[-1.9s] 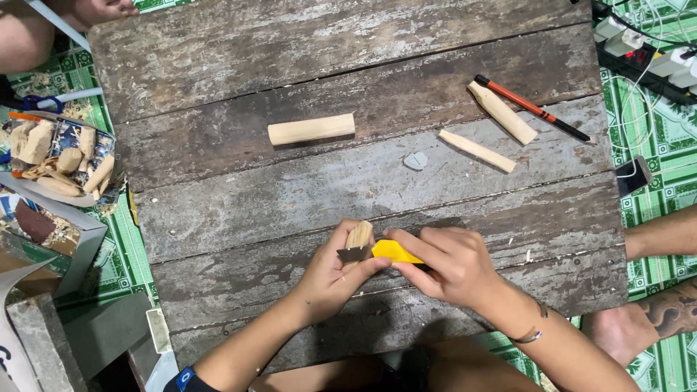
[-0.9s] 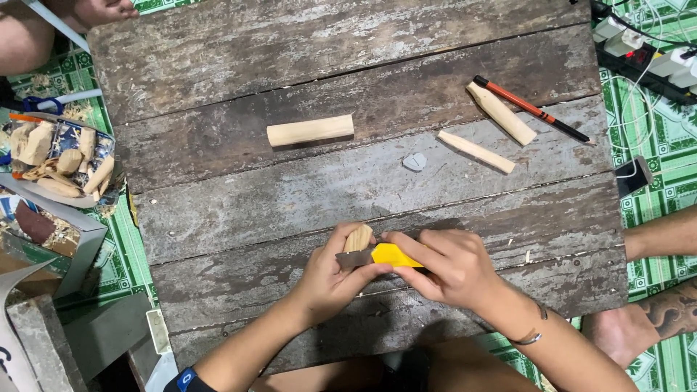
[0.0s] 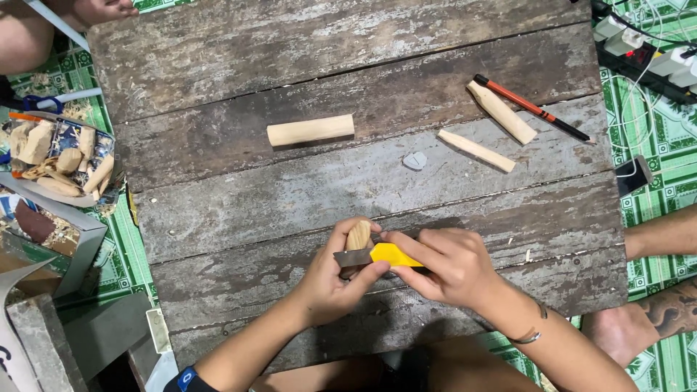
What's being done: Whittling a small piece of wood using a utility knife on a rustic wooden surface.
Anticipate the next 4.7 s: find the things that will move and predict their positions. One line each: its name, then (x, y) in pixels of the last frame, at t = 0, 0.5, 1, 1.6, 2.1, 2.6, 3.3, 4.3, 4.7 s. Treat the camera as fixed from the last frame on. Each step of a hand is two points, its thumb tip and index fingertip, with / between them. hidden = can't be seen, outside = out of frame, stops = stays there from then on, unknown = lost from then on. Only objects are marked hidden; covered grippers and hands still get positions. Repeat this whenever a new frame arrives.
yellow utility knife: (394, 256) (395, 253) (397, 250) (394, 250) (374, 236) (392, 232) (385, 230) (392, 234) (391, 230)
short tapered wood piece: (356, 242) (353, 239) (354, 239) (353, 238) (325, 230) (347, 225) stops
left hand: (383, 266)/(374, 226) (383, 266)/(369, 224) (382, 262)/(369, 234) (382, 262)/(373, 239) (352, 242)/(345, 229) (373, 241)/(362, 226) (364, 238)/(353, 224) (372, 243)/(361, 229) (372, 239)/(360, 226)
right hand: (394, 266)/(393, 237) (395, 264)/(389, 233) (396, 259)/(393, 232) (395, 264)/(390, 235) (678, 354)/(656, 332) (540, 303)/(573, 293) (580, 332)/(576, 334) (657, 358)/(653, 347) (566, 342)/(586, 344)

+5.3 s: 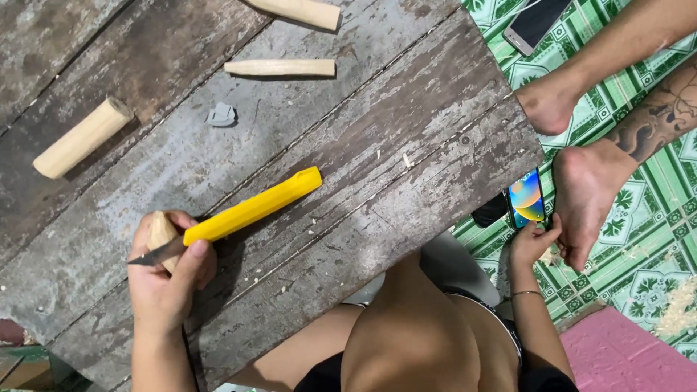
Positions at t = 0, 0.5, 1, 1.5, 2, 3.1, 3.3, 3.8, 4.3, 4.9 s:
yellow utility knife: (233, 217) (267, 211) (276, 187) (301, 198) (301, 211) (307, 215) (307, 212) (312, 203) (307, 210) (311, 203)
short tapered wood piece: (164, 237) (197, 218) (221, 205) (226, 202) (227, 209) (241, 211) stops
left hand: (204, 240)/(192, 230) (239, 229)/(234, 213) (262, 210)/(242, 196) (270, 216)/(253, 170) (270, 227)/(258, 177) (290, 230)/(275, 194) (289, 227)/(272, 189) (289, 219)/(257, 179) (286, 223)/(259, 178) (285, 217)/(263, 178)
right hand: (536, 223)/(557, 215) (563, 192)/(559, 185) (280, 201)/(265, 160) (303, 213)/(286, 173) (301, 227)/(287, 185) (301, 228)/(295, 192) (302, 225)/(297, 189) (303, 216)/(298, 182) (300, 219)/(294, 191) (305, 215)/(300, 181)

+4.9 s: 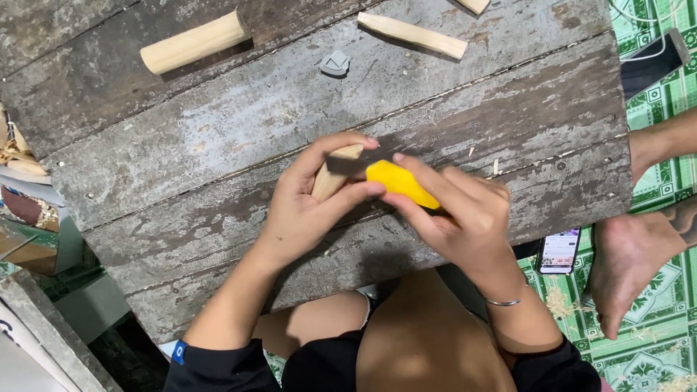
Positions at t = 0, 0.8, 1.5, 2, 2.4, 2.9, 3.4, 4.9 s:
yellow utility knife: (401, 183) (401, 187) (404, 186) (442, 164) (404, 191) (405, 192) (407, 196) (401, 203)
left hand: (376, 189)/(368, 143) (380, 196)/(370, 138) (373, 184)/(366, 153) (366, 186)/(362, 147) (359, 191)/(349, 142) (377, 195)/(368, 143) (380, 206)/(367, 139) (385, 214)/(376, 145)
right hand: (388, 193)/(400, 158) (389, 195)/(397, 165) (388, 195)/(401, 162) (429, 182)/(452, 147) (391, 206)/(398, 169) (390, 204)/(401, 171) (391, 206)/(400, 174) (388, 213)/(392, 177)

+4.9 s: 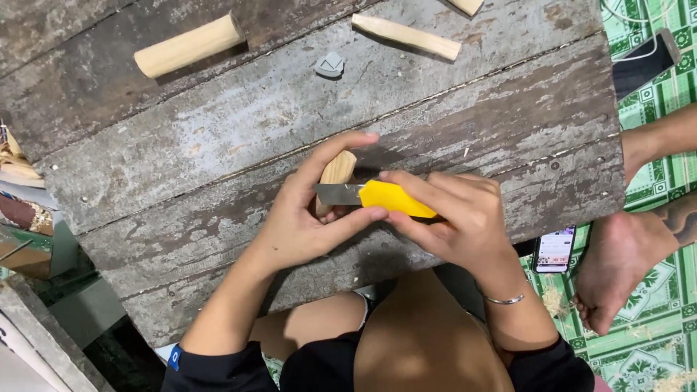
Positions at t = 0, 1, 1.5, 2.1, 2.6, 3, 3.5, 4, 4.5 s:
short tapered wood piece: (334, 179) (337, 172) (339, 169) (346, 170) (343, 174) (342, 175) (342, 173) (343, 172) (336, 169)

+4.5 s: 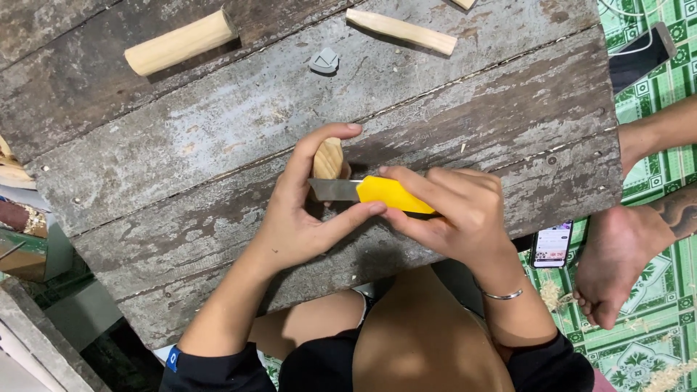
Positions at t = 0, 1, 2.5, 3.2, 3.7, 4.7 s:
left hand: (376, 203)/(353, 133) (376, 208)/(339, 174) (380, 204)/(359, 147) (380, 204)/(359, 152) (381, 208)/(360, 158) (380, 201)/(370, 148)

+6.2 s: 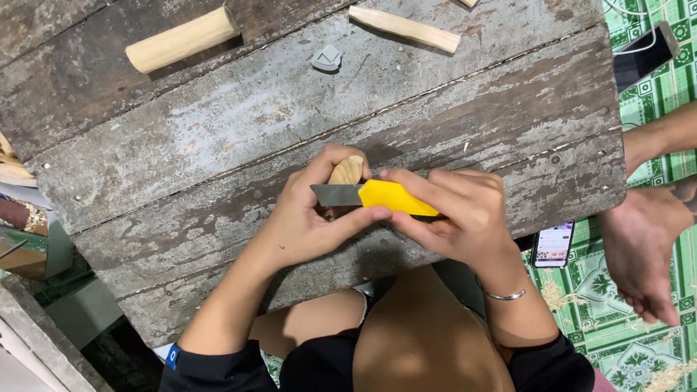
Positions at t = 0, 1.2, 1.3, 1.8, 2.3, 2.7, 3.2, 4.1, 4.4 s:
left hand: (385, 213)/(368, 175) (382, 218)/(363, 186) (381, 223)/(360, 195) (378, 219)/(354, 165) (382, 212)/(365, 177) (380, 211)/(365, 178) (380, 203)/(364, 186) (382, 212)/(363, 177) (382, 214)/(362, 171)
right hand: (384, 204)/(388, 174) (389, 212)/(391, 173) (390, 219)/(390, 180) (381, 214)/(387, 176) (382, 205)/(391, 172) (384, 205)/(393, 170) stops

